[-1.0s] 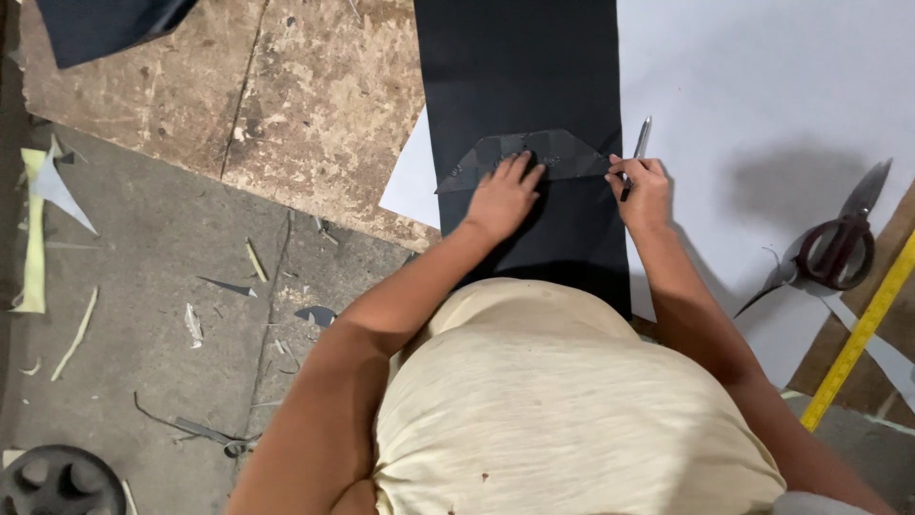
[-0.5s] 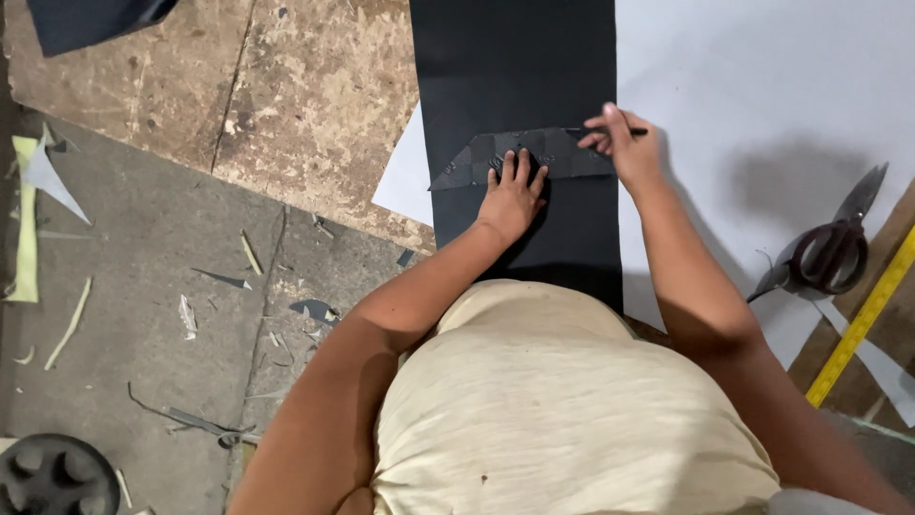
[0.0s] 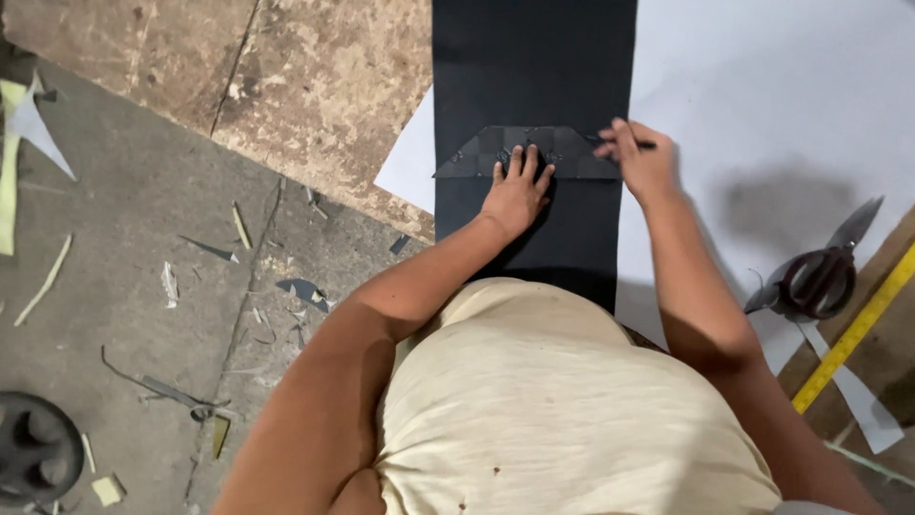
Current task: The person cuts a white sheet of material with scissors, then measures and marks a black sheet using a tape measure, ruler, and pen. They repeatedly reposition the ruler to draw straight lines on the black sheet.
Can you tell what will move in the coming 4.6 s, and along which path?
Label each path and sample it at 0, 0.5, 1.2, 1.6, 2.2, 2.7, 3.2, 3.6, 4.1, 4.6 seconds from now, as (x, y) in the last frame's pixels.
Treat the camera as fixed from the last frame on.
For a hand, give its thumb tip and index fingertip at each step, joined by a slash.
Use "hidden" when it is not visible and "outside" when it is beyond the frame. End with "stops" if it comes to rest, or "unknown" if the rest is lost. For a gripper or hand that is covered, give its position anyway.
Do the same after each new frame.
dark gray trapezoid template: (526, 152) (506, 151) (517, 157) (605, 141) (821, 219) (825, 227) (807, 238) stops
black and silver pen: (620, 142) (530, 124) (555, 112) (673, 153) (866, 289) (820, 256) (793, 260) (714, 215) (658, 203) (658, 218)
long black sheet with white backing: (532, 100) (532, 100) (532, 100) (530, 139) (530, 159) (553, 155) (608, 30) outside outside outside
left hand: (546, 200)/(550, 168) (545, 202)/(549, 170) (542, 201)/(542, 179) (434, 202)/(430, 181) (442, 180)/(439, 175) (489, 196)/(481, 190) outside unknown
right hand: (617, 122)/(602, 135) (518, 121)/(518, 140) (532, 118)/(532, 115) (613, 196)/(643, 175) (804, 266)/(854, 273) (771, 246)/(810, 241) (748, 245)/(782, 246) (679, 195)/(712, 196) (617, 188)/(650, 187) (625, 200)/(651, 202)

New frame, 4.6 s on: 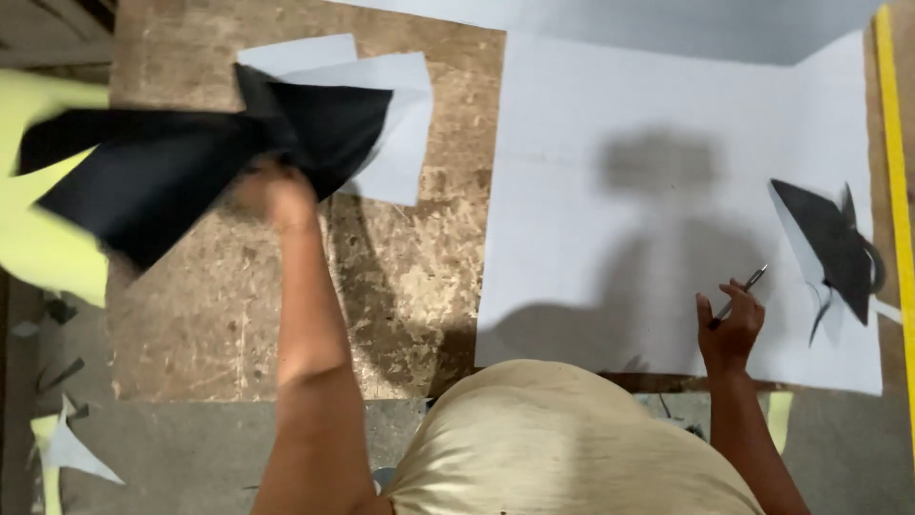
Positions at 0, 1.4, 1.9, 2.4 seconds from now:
black and silver pen: (738, 296) (890, 218) hidden hidden
notched black sheet offcut: (150, 169) (853, 118) outside outside
left hand: (283, 170)/(258, 169) (773, 259)/(775, 247) outside (713, 347)/(720, 332)
right hand: (700, 292)/(722, 285) (805, 249)/(853, 219) outside outside

